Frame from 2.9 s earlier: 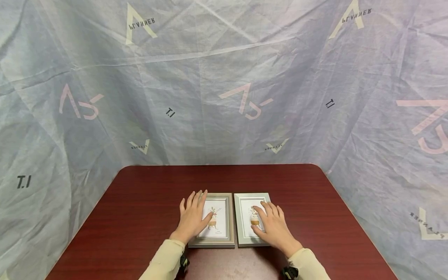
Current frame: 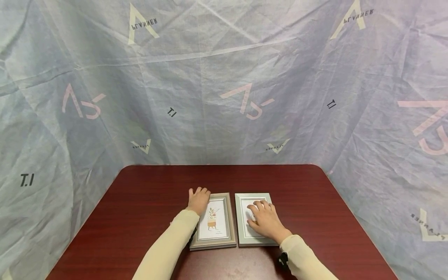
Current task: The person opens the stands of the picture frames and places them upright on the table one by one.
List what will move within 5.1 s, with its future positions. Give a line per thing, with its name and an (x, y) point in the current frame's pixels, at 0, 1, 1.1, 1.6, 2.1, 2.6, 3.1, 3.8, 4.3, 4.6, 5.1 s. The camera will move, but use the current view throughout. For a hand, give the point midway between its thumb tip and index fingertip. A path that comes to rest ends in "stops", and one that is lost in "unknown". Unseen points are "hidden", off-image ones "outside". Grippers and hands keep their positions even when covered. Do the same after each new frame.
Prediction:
champagne-beige picture frame: (212, 219) (212, 218) (212, 218) (212, 218) (212, 219) (212, 221) (213, 225) (213, 228) (216, 225) (216, 221) (216, 213)
left hand: (210, 198) (209, 194) (209, 193) (208, 190) (207, 191) (207, 193) (207, 194) (213, 197) (215, 194) (215, 191) (217, 188)
right hand: (249, 214) (253, 212) (254, 211) (257, 210) (261, 209) (267, 212) (272, 215) (274, 217) (274, 215) (274, 213) (274, 211)

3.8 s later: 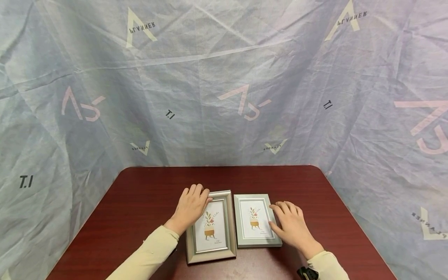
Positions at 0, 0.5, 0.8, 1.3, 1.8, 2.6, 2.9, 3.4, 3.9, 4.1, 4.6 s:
champagne-beige picture frame: (209, 226) (212, 222) (212, 219) (212, 210) (215, 204) (218, 203) (221, 202) (224, 207) (230, 209) (230, 210) (233, 212)
left hand: (210, 196) (212, 193) (211, 189) (214, 186) (215, 190) (213, 193) (215, 196) (217, 200) (219, 202) stops
right hand: (271, 216) (271, 214) (271, 212) (271, 210) (272, 210) (274, 208) (273, 207) (273, 205) (273, 204) (272, 203) (266, 203)

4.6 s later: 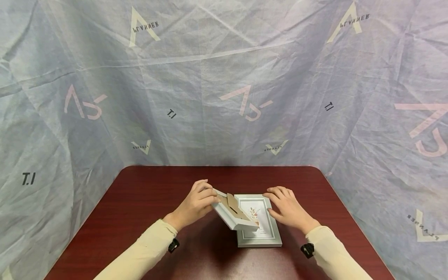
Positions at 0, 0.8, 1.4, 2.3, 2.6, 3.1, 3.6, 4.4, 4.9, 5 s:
champagne-beige picture frame: (234, 212) (234, 213) (237, 214) (241, 216) (241, 216) (242, 217) (242, 218) stops
left hand: (218, 204) (220, 206) (224, 207) (228, 211) (229, 212) (230, 213) (229, 213) stops
right hand: (267, 203) (256, 201) (250, 201) (246, 203) (245, 204) (244, 205) (245, 206) (247, 207) (249, 205) (250, 204)

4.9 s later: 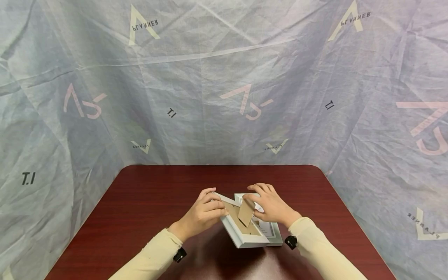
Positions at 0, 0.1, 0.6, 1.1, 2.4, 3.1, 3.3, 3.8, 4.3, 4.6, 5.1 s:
champagne-beige picture frame: (241, 220) (241, 220) (240, 221) (241, 222) (241, 222) (238, 221) (237, 220) (235, 219) (232, 219) (230, 217) (227, 214)
left hand: (229, 215) (229, 215) (228, 216) (229, 216) (229, 217) (227, 215) (226, 213) (223, 209) (221, 206) stops
right hand: (250, 205) (250, 204) (253, 203) (255, 202) (254, 203) (256, 201) (258, 201) (264, 200) (267, 202) stops

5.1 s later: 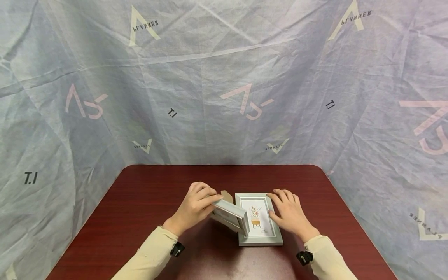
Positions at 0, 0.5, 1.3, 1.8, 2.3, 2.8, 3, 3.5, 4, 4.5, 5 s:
champagne-beige picture frame: (227, 214) (224, 212) (221, 213) (219, 212) (218, 210) (218, 209) (218, 209) (219, 209) (220, 208) (221, 203) (219, 200)
left hand: (220, 202) (220, 199) (221, 195) (220, 191) (220, 187) (219, 185) (220, 184) (220, 183) (222, 184) (222, 180) (220, 177)
right hand: (269, 204) (270, 205) (262, 211) (254, 215) (248, 220) (242, 220) (242, 219) (242, 219) (244, 219) (246, 213) (244, 209)

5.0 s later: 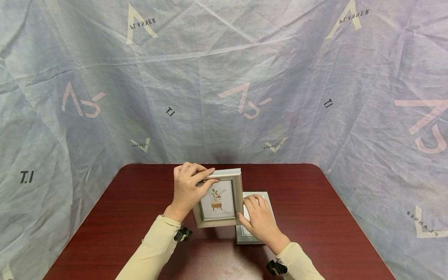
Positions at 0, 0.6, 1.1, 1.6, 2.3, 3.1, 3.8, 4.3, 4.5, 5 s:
champagne-beige picture frame: (216, 199) (213, 197) (207, 194) (202, 193) (194, 193) (183, 196) (180, 201) stops
left hand: (217, 176) (213, 172) (208, 171) (204, 170) (196, 169) (184, 172) (179, 177) (179, 181) stops
right hand: (242, 208) (236, 207) (230, 204) (225, 202) (216, 200) (204, 202) (202, 204) stops

